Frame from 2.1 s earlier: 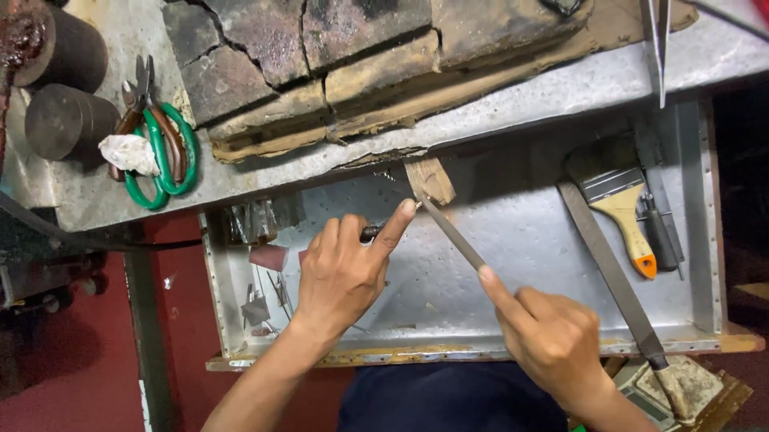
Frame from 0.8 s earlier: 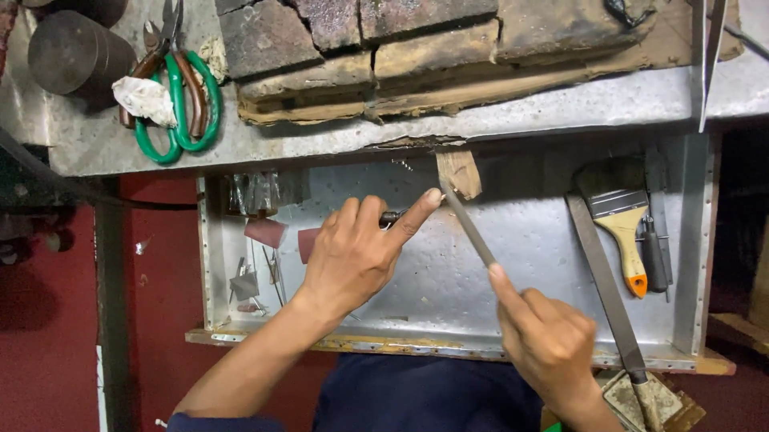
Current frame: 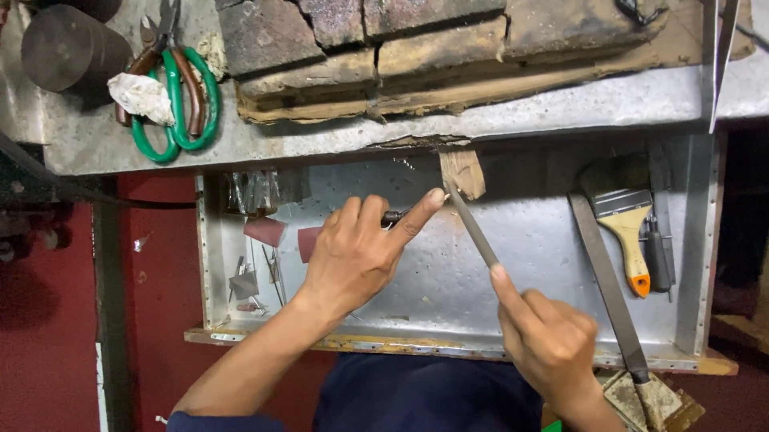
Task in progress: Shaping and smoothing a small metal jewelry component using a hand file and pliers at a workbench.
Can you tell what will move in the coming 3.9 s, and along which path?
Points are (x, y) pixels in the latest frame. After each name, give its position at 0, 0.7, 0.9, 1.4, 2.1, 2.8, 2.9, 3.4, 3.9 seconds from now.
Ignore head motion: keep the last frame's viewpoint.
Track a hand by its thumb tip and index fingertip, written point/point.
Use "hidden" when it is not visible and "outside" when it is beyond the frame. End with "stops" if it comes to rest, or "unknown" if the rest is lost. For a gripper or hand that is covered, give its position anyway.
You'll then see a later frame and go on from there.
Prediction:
small tapered metal hand file: (487, 251) (476, 241) (484, 263) (479, 240) (492, 259) (485, 249) (472, 233) (497, 253) (496, 251)
right hand: (507, 288)/(497, 271) (500, 280)/(488, 264) (507, 300)/(495, 284) (510, 280)/(492, 261) (516, 296)/(503, 278) (509, 288)/(495, 270) (502, 270)/(485, 254) (524, 288)/(512, 275) (516, 292)/(513, 276)

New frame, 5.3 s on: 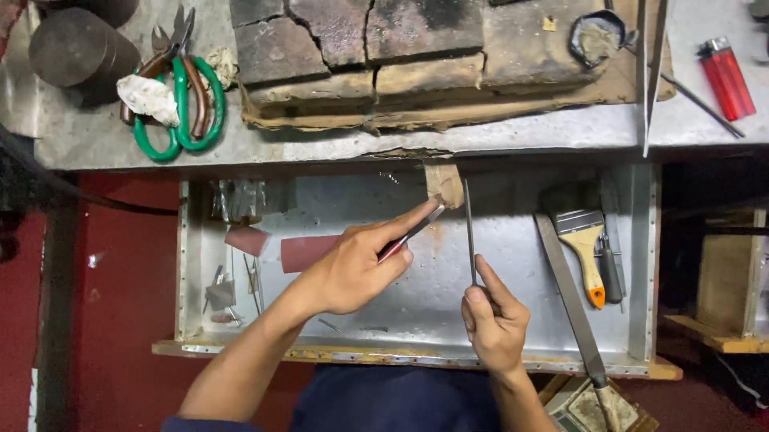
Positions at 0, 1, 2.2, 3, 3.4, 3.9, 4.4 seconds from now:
small tapered metal hand file: (471, 250) (464, 255) (483, 259) (485, 264) (480, 264) (489, 261) (466, 243)
red-handled pliers: (400, 241) (402, 240) (422, 309) (412, 257) (398, 225) (402, 221) (404, 219)
small metal jewelry piece: (441, 204) (446, 201) (468, 279) (435, 214) (430, 212) (436, 211) hidden
left hand: (408, 253)/(433, 202) (405, 247)/(441, 200) (422, 318)/(457, 273) (419, 269)/(423, 221) (404, 232)/(425, 219) (405, 226)/(431, 218) (412, 227)/(433, 216)
right hand: (472, 293)/(482, 258) (463, 299)/(474, 265) (479, 288)/(479, 257) (493, 301)/(500, 276) (495, 297)/(499, 276) (513, 291)/(510, 273) (487, 279)/(488, 260)

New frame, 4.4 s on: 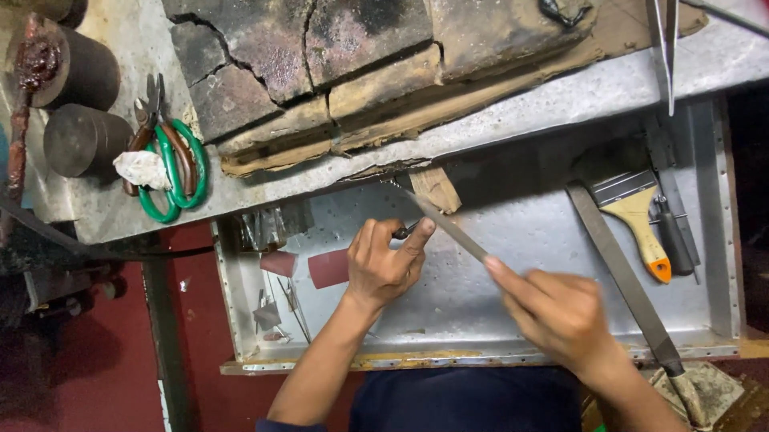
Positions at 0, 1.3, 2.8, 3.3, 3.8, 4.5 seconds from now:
small tapered metal hand file: (472, 247) (450, 234) (504, 259) (466, 241) (450, 233) (464, 240)
right hand: (504, 282)/(496, 265) (484, 265)/(471, 246) (534, 287)/(522, 271) (496, 276)/(488, 256) (485, 263)/(469, 247) (496, 274)/(477, 257)

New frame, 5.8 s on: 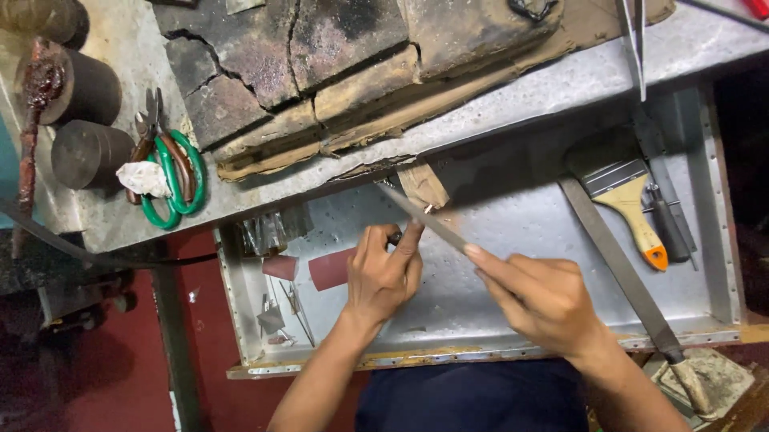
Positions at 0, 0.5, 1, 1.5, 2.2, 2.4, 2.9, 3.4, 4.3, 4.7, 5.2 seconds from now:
small tapered metal hand file: (449, 236) (539, 290) (533, 301) (533, 301) (533, 301) (533, 301) (530, 280) (439, 254) (411, 227) (410, 229) (476, 260)
red-handled pliers: (394, 239) (404, 309) (400, 328) (397, 335) (401, 297) (394, 279) (403, 262) (401, 265) (399, 265) (396, 265) (399, 287)
small metal jewelry piece: (429, 209) (432, 261) (429, 281) (424, 294) (429, 256) (423, 234) (426, 215) (424, 217) (426, 212) (424, 213) (436, 240)
paintbrush with orange-tipped handle: (621, 193) (621, 193) (610, 202) (635, 184) (587, 197) (620, 221) stops
left hand: (404, 245)/(424, 215) (414, 325)/(421, 262) (408, 347)/(418, 277) (394, 360)/(420, 286) (409, 308)/(413, 247) (404, 285)/(410, 230) (412, 269)/(415, 216) (410, 269)/(414, 218) (406, 265)/(417, 212) (404, 265)/(415, 211) (404, 295)/(416, 234)
right hand: (486, 266)/(468, 250) (572, 306)/(577, 291) (623, 253)/(648, 239) (671, 207)/(725, 199) (615, 226)/(584, 197) (641, 258)/(614, 227) (549, 310)/(553, 284) (474, 299)/(476, 257) (463, 282)/(469, 240) (465, 286)/(471, 246) (526, 292)/(520, 266)

